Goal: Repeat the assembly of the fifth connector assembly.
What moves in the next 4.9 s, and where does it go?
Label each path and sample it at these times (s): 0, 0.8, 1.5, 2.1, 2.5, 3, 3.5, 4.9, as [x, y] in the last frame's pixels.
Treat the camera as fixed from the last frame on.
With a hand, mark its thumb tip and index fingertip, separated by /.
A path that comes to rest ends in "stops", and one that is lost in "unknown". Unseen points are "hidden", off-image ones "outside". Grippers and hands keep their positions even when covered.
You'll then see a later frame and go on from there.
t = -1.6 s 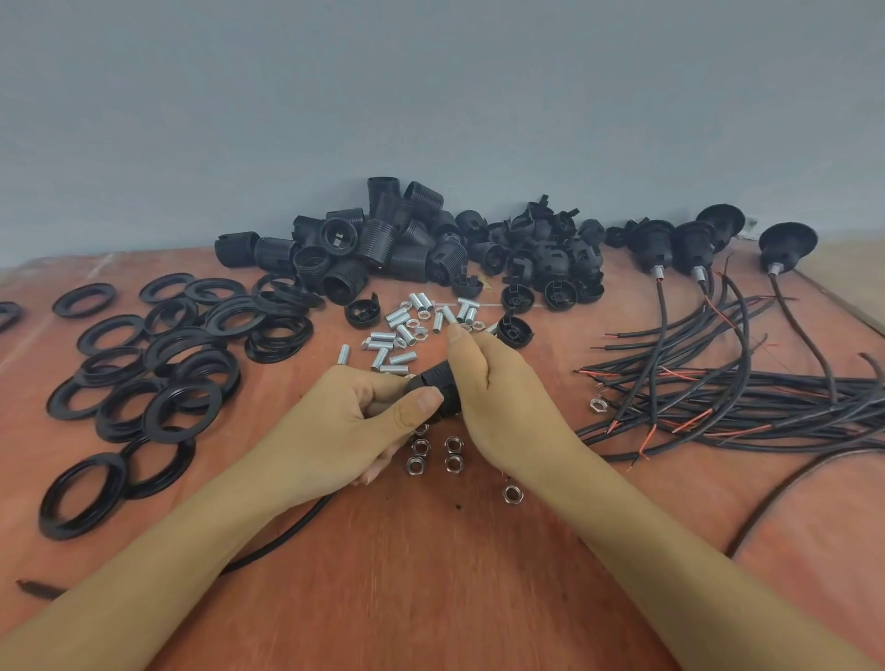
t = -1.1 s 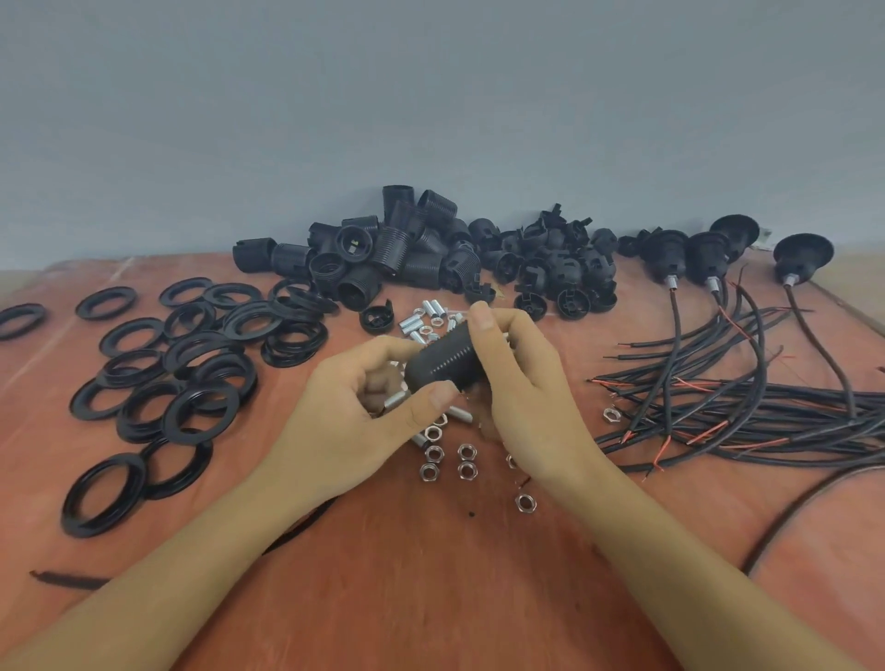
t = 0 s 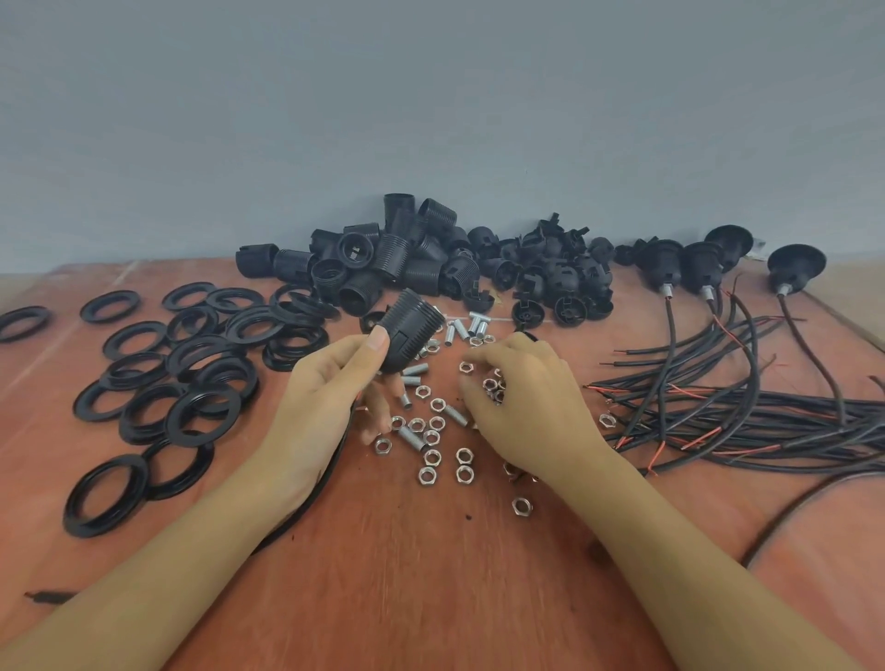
black lamp socket with cable: [407, 329] [420, 367] [401, 377] [437, 373] [437, 358] [441, 365] [445, 366] [502, 298]
black plastic ring: [295, 343] [295, 343] [309, 345] [488, 305] [494, 307] [467, 348] [474, 355] [527, 284]
left hand: [382, 334]/[412, 357] [401, 356]/[427, 393] [366, 355]/[412, 405] [423, 381]/[440, 368] [427, 379]/[425, 350] [424, 378]/[433, 365] [429, 386]/[432, 351] [440, 398]/[437, 332]
right hand: [459, 373]/[456, 349] [371, 313]/[388, 322] [312, 349]/[324, 332] [501, 279]/[484, 268] [522, 286]/[481, 312] [482, 366]/[471, 318] [509, 302]/[484, 388] [500, 295]/[485, 292]

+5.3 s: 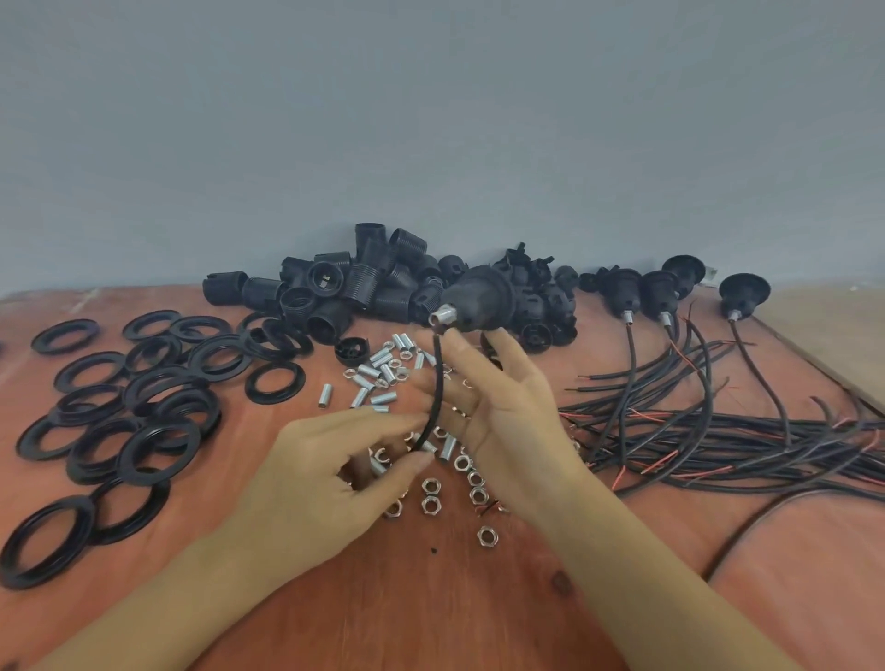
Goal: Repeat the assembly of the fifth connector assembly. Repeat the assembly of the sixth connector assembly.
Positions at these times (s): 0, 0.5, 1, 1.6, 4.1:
black lamp socket with cable: [476, 299] [581, 310] [651, 267] stops
black plastic ring: [496, 296] hidden hidden [662, 267] [662, 267]
left hand: [432, 454]/[433, 421] [446, 494]/[461, 466] [429, 468]/[451, 450] [407, 455]/[414, 431] [365, 404]/[378, 378]
right hand: [442, 338]/[445, 318] [564, 286]/[550, 246] [651, 259]/[621, 263] [474, 329]/[475, 321] [415, 392]/[408, 385]

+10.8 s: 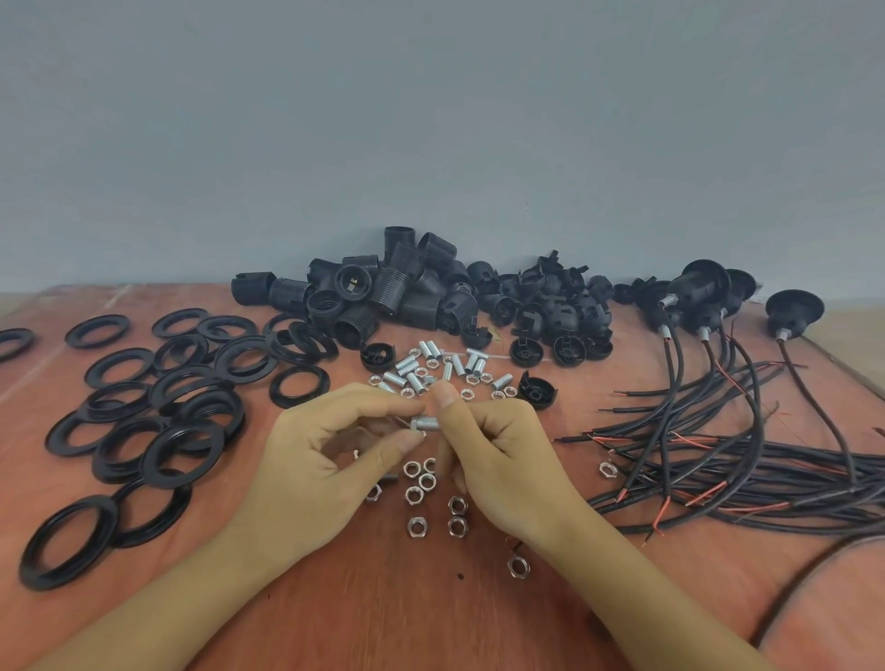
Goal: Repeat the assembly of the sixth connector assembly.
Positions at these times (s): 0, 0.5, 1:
right hand: [433, 387]/[441, 478] [429, 385]/[435, 459] [432, 381]/[439, 453]

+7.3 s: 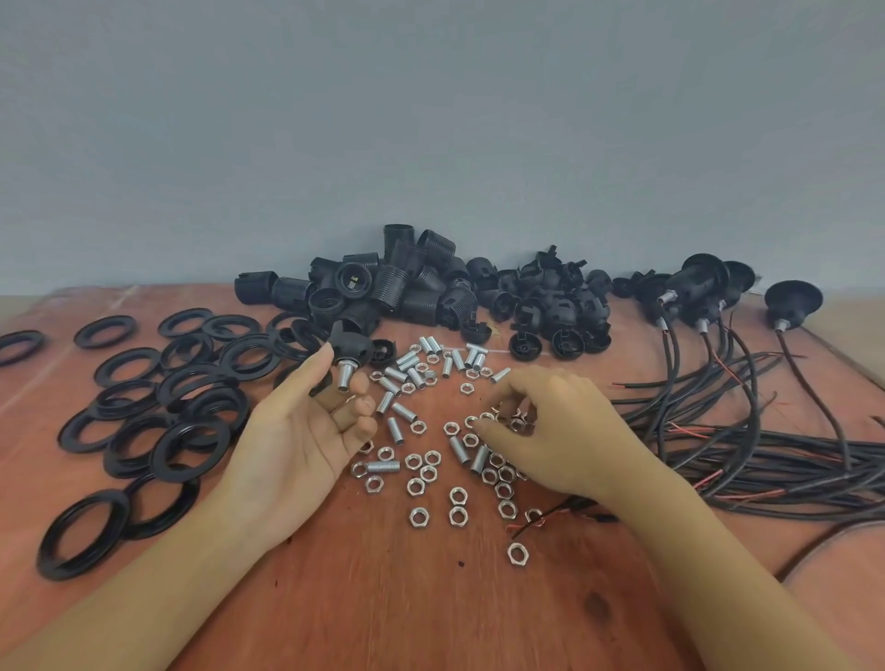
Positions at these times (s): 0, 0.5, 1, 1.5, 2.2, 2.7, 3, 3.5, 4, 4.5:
black lamp socket with cable: [697, 279] [697, 279] [678, 338] [672, 334] [686, 326] stops
black plastic ring: [707, 273] [707, 273] [698, 335] [693, 332] [708, 321] stops
black plastic socket cap: [350, 344] [353, 358] [372, 363] [403, 382] [403, 385] [410, 384] [396, 367] [438, 410] [341, 317] [420, 382]
threaded metal tube: [344, 375] [345, 389] [355, 393] [382, 400] hidden hidden hidden hidden hidden [396, 391]
metal hex nut: [347, 364] [349, 378] [362, 383] hidden hidden hidden hidden hidden hidden hidden
black cable with stripped red and black wires: [608, 495] [608, 495] [608, 495] [608, 495] [608, 495] [583, 379] [529, 400] [508, 409] [479, 360] [591, 319]
left hand: [350, 345]/[365, 359] [338, 352]/[373, 351] [354, 360]/[394, 355] [386, 390]/[425, 385] [383, 390]/[419, 374] [389, 398]/[419, 377] [373, 387]/[398, 371] [416, 415]/[435, 400] [315, 343]/[339, 328] [388, 404]/[406, 381]
right hand: [473, 416]/[482, 409] [566, 431]/[559, 420] [473, 376]/[455, 360] [493, 388]/[486, 377] [579, 479]/[564, 449] [514, 361]/[512, 362] [469, 387]/[458, 382] [459, 381]/[425, 349] [488, 370]/[482, 383] [569, 287]/[523, 331]

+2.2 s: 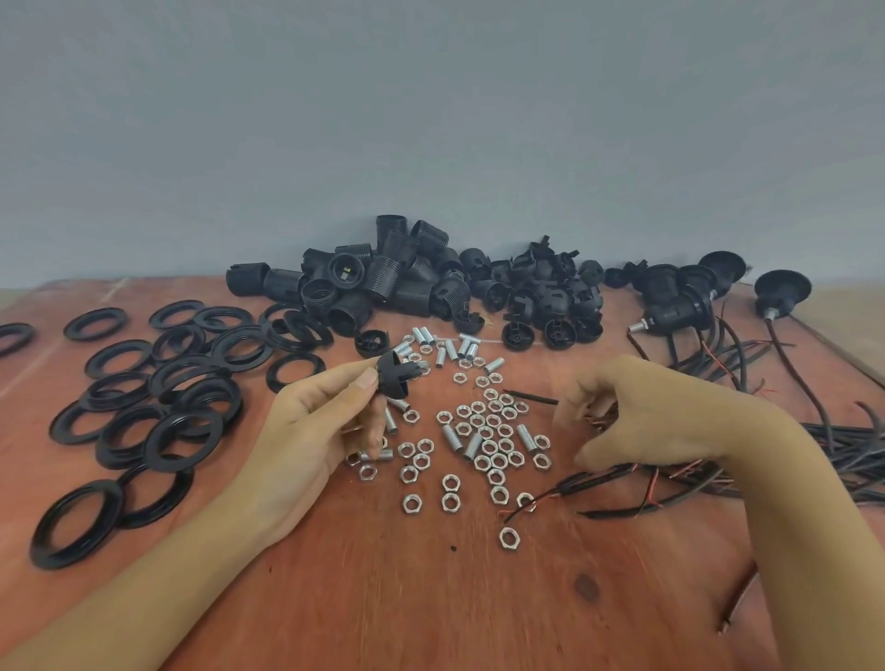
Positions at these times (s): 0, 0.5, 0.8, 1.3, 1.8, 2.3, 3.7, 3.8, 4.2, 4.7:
black plastic socket cap: [396, 374] [402, 373] [389, 356] [429, 397] [332, 306] [412, 371] [414, 384] [414, 389] [426, 390] [442, 414]
threaded metal tube: hidden hidden hidden hidden hidden [389, 380] [388, 389] [386, 392] [403, 397] [421, 423]
black cable with stripped red and black wires: [608, 475] [574, 366] [521, 388] [499, 396] [471, 349] [580, 306] [579, 310] [573, 313] [534, 337] [532, 346]
left hand: [375, 379]/[412, 363] [381, 386]/[412, 366] [365, 376]/[391, 360] [407, 402]/[427, 388] [307, 332]/[331, 317] [380, 392]/[398, 370] [376, 382]/[402, 395] [377, 381]/[400, 401] [396, 411]/[411, 394] [427, 437]/[435, 395]
right hand: [570, 466]/[555, 436] [506, 350]/[503, 351] [461, 375]/[450, 371] [451, 369]/[417, 338] [480, 359]/[474, 372] [559, 275]/[514, 319] [548, 287]/[511, 339] [543, 293]/[505, 345] [516, 304]/[486, 357] [557, 293]/[516, 316]

